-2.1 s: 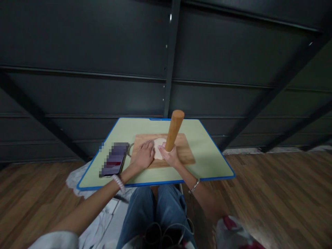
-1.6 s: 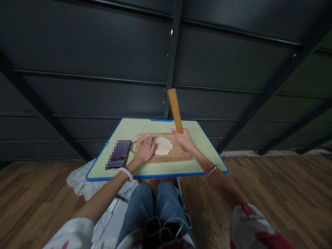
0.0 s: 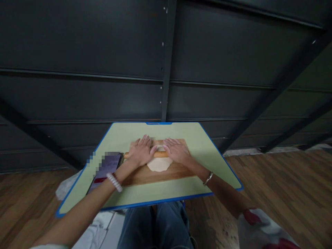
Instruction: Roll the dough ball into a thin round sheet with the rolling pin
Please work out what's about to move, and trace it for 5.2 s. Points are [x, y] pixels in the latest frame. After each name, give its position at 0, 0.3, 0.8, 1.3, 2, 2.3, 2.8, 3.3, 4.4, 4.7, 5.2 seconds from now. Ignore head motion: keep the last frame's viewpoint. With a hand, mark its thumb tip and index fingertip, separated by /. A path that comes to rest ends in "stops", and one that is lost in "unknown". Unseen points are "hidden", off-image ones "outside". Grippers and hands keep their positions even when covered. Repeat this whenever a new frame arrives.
wooden rolling pin: [155, 155] [156, 148] [156, 153] [156, 158] [154, 161] [157, 154] [156, 145] [156, 147] [155, 160] [155, 153] [156, 147]
left hand: [156, 147]/[152, 141] [156, 137]/[153, 135] [154, 147]/[154, 143] [154, 158]/[154, 147] [154, 166]/[155, 153] [157, 151]/[154, 143] [156, 133]/[153, 137] [151, 138]/[150, 138] [152, 163]/[150, 151] [152, 151]/[150, 144] [149, 137]/[147, 140]
right hand: [165, 148]/[163, 142] [162, 140]/[162, 138] [165, 150]/[160, 146] [166, 158]/[162, 155] [167, 157]/[164, 153] [163, 149]/[162, 142] [161, 133]/[160, 132] [164, 137]/[164, 134] [168, 164]/[166, 153] [169, 149]/[165, 142] [165, 139]/[164, 140]

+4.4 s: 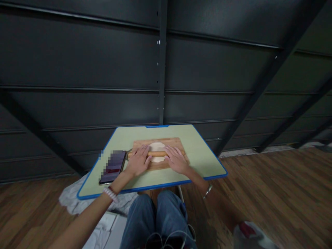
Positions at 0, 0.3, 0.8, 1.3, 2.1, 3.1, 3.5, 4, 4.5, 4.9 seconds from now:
wooden rolling pin: [155, 154] [155, 150] [155, 145] [155, 143] [156, 145] [155, 151] [156, 154] [162, 150] [164, 149] [161, 151]
flattened white dough: [157, 151] [157, 153] [158, 155] [157, 155] [156, 154] [157, 156] [156, 157] stops
left hand: [152, 157]/[150, 147] [152, 147]/[150, 143] [149, 137]/[148, 140] [151, 130]/[147, 136] [149, 138]/[148, 140] [150, 146]/[150, 144] [152, 144]/[151, 139] [165, 138]/[164, 135] [171, 137]/[170, 135] [162, 140]/[162, 136]
right hand: [165, 157]/[163, 148] [166, 146]/[163, 140] [163, 139]/[162, 139] [162, 135]/[162, 136] [164, 138]/[167, 140] [165, 151]/[165, 148] [160, 164]/[164, 153] [166, 157]/[168, 149] [173, 151]/[171, 146] [173, 152]/[175, 147]

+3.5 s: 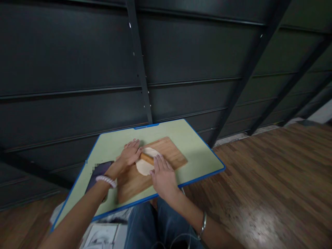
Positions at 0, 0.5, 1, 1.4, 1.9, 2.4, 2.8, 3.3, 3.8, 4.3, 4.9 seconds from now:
wooden rolling pin: [147, 158] [153, 153] [156, 151] [152, 154] [148, 158] [148, 158] [151, 152] [151, 151] [148, 157] [144, 163] [148, 173]
left hand: [142, 147]/[140, 142] [156, 138]/[154, 134] [162, 136]/[161, 133] [152, 141]/[153, 136] [146, 149]/[147, 145] [147, 148]/[147, 144] [154, 141]/[153, 137] [153, 141]/[153, 136] [149, 150]/[149, 144] [141, 161]/[143, 152] [138, 200]/[145, 178]
right hand: [151, 171]/[155, 157] [158, 161]/[160, 151] [165, 153]/[163, 147] [165, 155]/[167, 147] [156, 172]/[161, 160] [159, 169]/[163, 155] [169, 150]/[168, 144] [169, 148]/[168, 142] [163, 167]/[168, 155] [159, 180]/[164, 164] [149, 158]/[151, 147]

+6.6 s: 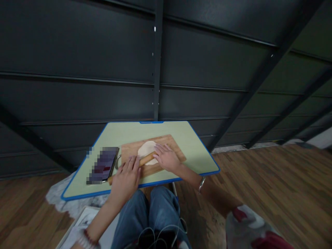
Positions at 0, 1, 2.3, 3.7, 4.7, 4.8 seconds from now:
wooden rolling pin: [144, 161] [137, 146] [141, 160] [154, 148] [152, 149] [151, 150]
flattened white dough: [149, 152] [151, 157] [151, 151] [151, 159] [151, 156] [152, 155]
left hand: [140, 169]/[139, 157] [139, 137]/[139, 137] [140, 168]/[142, 155] [165, 140]/[162, 140] [158, 142]/[160, 137] [155, 146]/[156, 140]
right hand: [153, 156]/[152, 148] [145, 139]/[144, 137] [158, 164]/[154, 155] [162, 153]/[164, 143] [161, 154]/[161, 146] [160, 157]/[160, 148]

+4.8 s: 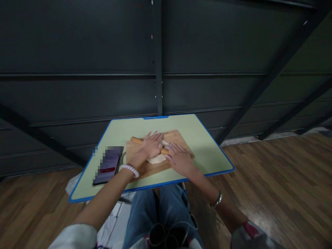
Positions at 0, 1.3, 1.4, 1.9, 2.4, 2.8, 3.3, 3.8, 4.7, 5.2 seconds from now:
wooden rolling pin: [157, 149] [151, 165] [149, 165] [142, 162] [154, 166] [150, 160] [154, 152] stops
left hand: [161, 143]/[162, 136] [140, 192]/[144, 176] [139, 191]/[142, 176] [135, 186]/[132, 178] [141, 189]/[148, 172] [142, 167]/[142, 158] [157, 147]/[157, 144] [156, 146]/[157, 143] [156, 146]/[155, 139] [158, 151]/[156, 143]
right hand: [166, 156]/[166, 146] [137, 148]/[135, 142] [134, 147]/[133, 142] [120, 146]/[125, 145] [147, 149]/[148, 145] [161, 159]/[158, 151] [130, 222]/[122, 227] [103, 233]/[82, 237] [106, 221]/[88, 232] [154, 171]/[152, 179]

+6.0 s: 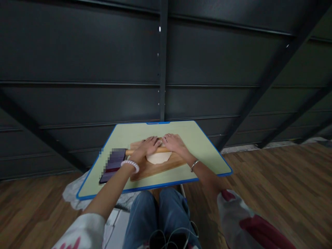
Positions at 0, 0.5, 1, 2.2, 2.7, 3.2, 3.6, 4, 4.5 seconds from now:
wooden rolling pin: [155, 151] [155, 148] [155, 153] [155, 168] [156, 160] [157, 161] [152, 159] [149, 156] [153, 158]
left hand: [160, 142]/[158, 139] [157, 137]/[155, 137] [157, 146]/[155, 141] [151, 171]/[153, 164] [148, 167]/[148, 163] [151, 173]/[150, 166] [144, 171]/[147, 165] [143, 166]/[143, 163] [148, 171]/[148, 158]
right hand: [163, 140]/[164, 140] [165, 135]/[164, 135] [166, 143]/[166, 141] [171, 169]/[169, 162] [172, 158]/[168, 153] [154, 151]/[152, 148] [141, 149]/[138, 147] [135, 144]/[136, 143] [146, 146]/[147, 143]

